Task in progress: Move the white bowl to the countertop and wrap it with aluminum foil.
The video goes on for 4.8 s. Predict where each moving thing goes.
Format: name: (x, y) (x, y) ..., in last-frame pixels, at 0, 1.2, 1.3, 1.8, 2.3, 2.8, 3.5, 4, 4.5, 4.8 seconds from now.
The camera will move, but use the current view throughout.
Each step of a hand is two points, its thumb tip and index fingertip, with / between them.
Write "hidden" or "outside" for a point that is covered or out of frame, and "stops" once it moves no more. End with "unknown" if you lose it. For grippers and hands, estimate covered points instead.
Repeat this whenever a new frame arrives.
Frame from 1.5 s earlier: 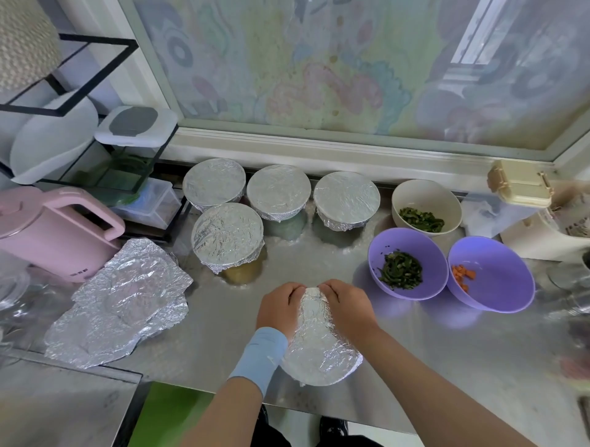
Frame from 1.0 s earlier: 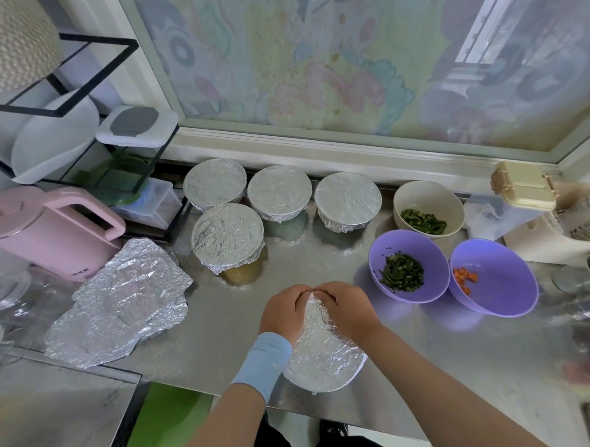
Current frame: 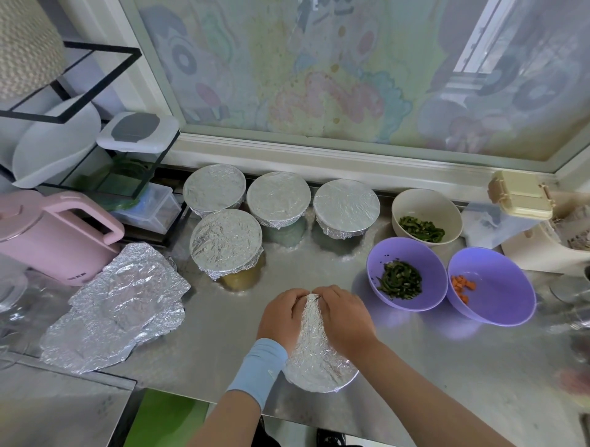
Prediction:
foil-covered white bowl: (318, 347) (322, 349) (321, 347) (323, 347) (324, 348) (327, 347) (331, 348) (327, 344) stops
left hand: (301, 296)/(309, 292) (291, 301)/(295, 307) (288, 302)/(293, 303) (299, 296)/(304, 297) (305, 291)/(310, 292) (309, 292)/(315, 294) (312, 289)/(317, 291) (311, 286)/(313, 288) (304, 291)/(311, 285) (307, 285)/(311, 289)
right hand: (323, 298)/(313, 292) (307, 297)/(301, 295) (312, 295)/(308, 289) (320, 296)/(315, 291) (326, 294)/(320, 296) (330, 296)/(325, 296) (329, 294)/(325, 294) (322, 287)/(317, 288) stops

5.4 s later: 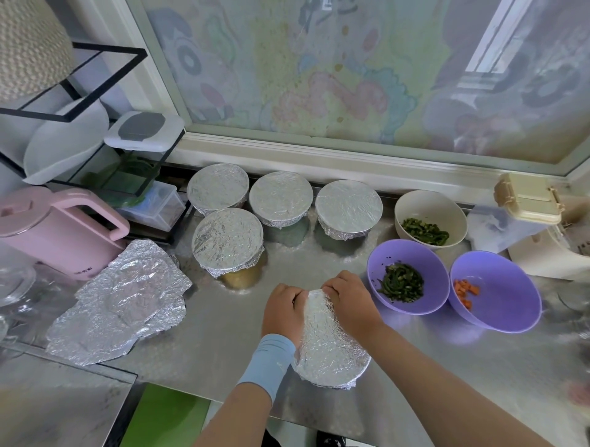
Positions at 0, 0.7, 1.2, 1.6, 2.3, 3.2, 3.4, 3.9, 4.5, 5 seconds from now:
left hand: (300, 291)/(305, 296) (300, 290)/(305, 296) (310, 288)/(314, 297) (315, 287)/(320, 290) (311, 289)/(317, 286) (303, 285)/(310, 287) (295, 285)/(302, 291) (300, 290)/(306, 293) (307, 285)/(313, 287) (295, 290)/(302, 286)
right hand: (328, 288)/(323, 291) (323, 290)/(318, 292) (331, 288)/(327, 293) (339, 295)/(334, 296) (336, 288)/(332, 291) (326, 284)/(322, 287) (319, 284)/(315, 287) (326, 287)/(323, 290) (330, 286)/(325, 288) (330, 283)/(325, 283)

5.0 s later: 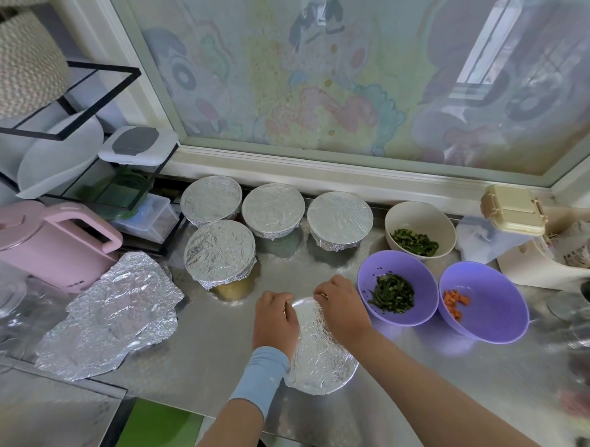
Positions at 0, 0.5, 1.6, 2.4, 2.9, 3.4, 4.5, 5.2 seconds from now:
foil-covered white bowl: (316, 347) (318, 349) (314, 349) (316, 350) (310, 339) (311, 340) (307, 342) (309, 330)
left hand: (286, 303)/(293, 298) (293, 299)/(300, 302) (287, 303)/(296, 303) (283, 309)/(285, 322) (299, 308)/(300, 281) (310, 308)/(308, 284) (300, 342)/(294, 310) (306, 370)/(294, 310)
right hand: (320, 295)/(316, 295) (315, 297)/(311, 298) (312, 298)/(307, 299) (314, 298)/(310, 301) (313, 310)/(315, 284) (318, 312)/(314, 286) (313, 339)/(315, 303) (300, 376)/(309, 316)

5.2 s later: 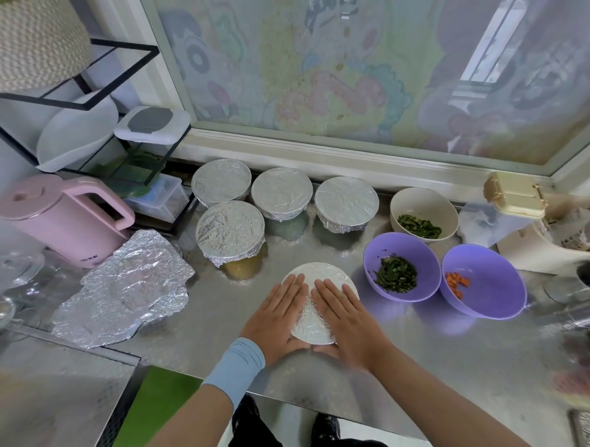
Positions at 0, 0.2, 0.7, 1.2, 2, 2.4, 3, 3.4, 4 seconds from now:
foil-covered white bowl: (317, 303) (315, 298) (315, 297) (313, 295) (309, 292) stops
left hand: (314, 340)/(303, 284) (288, 309)/(272, 272) (280, 287)/(283, 274) (276, 280)/(279, 268) (277, 289)/(279, 273) (275, 279)/(287, 271) (275, 281)/(282, 270) (276, 273)/(283, 260) (285, 255)/(292, 241)
right hand: (309, 345)/(317, 291) (304, 338)/(309, 287) (297, 340)/(303, 289) (326, 291)/(339, 261) (298, 306)/(294, 263) (299, 300)/(300, 259) (322, 284)/(327, 256) (334, 269)/(331, 254) (327, 261)/(321, 249)

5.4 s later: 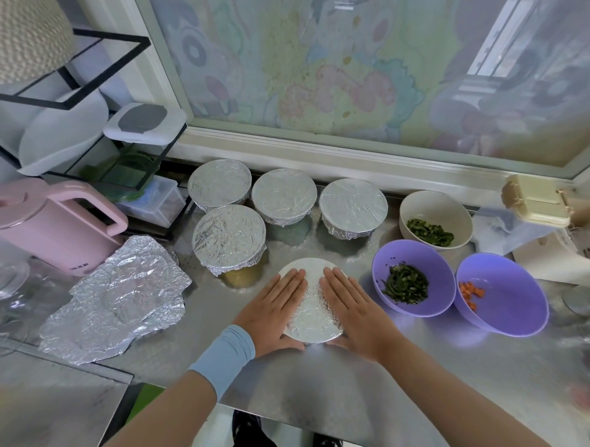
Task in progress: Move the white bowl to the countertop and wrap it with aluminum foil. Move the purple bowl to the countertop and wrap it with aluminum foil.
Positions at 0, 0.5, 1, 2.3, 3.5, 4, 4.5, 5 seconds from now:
foil-covered white bowl: (313, 300) (311, 300) (312, 299) (311, 295) (305, 251) stops
purple bowl of chopped greens: (413, 278) (413, 278) (413, 278) (413, 278) (413, 278) (413, 278) (418, 290) (362, 349)
left hand: (307, 347)/(301, 281) (277, 302)/(259, 275) (254, 300)/(252, 286) (270, 281)/(272, 291) (274, 246)/(275, 254) (374, 254)/(367, 242) (375, 284)/(377, 261) (322, 317)/(314, 317)
right hand: (319, 333)/(325, 280) (346, 324)/(352, 278) (340, 304)/(356, 277) (285, 256)/(275, 252) (342, 256)/(334, 242) (434, 262)/(428, 241) (434, 271)/(423, 248) (370, 299)/(354, 291)

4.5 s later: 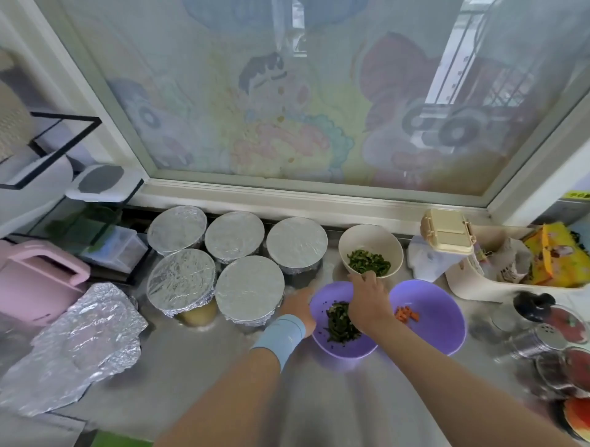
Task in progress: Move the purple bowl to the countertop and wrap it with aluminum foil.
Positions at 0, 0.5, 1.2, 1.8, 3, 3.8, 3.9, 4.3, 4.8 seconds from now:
purple bowl of chopped greens: (345, 320) (290, 381) (217, 387) (217, 387) hidden hidden hidden hidden (303, 436)
crinkled aluminum foil sheet: (78, 346) (78, 346) (78, 346) (78, 347) (293, 374) (291, 396) (291, 398) (292, 393) (282, 394)
left hand: (308, 317)/(314, 295) (258, 352)/(254, 352) (103, 327)/(111, 313) (61, 350)/(71, 325) (257, 355)/(263, 330) (281, 361)/(275, 330) (280, 360)/(274, 330) (261, 345)/(272, 339) (251, 358)/(264, 347)
right hand: (361, 301)/(353, 280) (303, 331)/(292, 324) (120, 314)/(123, 317) (91, 334)/(95, 333) (311, 344)/(316, 339) (290, 351)/(285, 325) (292, 353)/(288, 330) (298, 350)/(292, 343) (283, 362)/(282, 336)

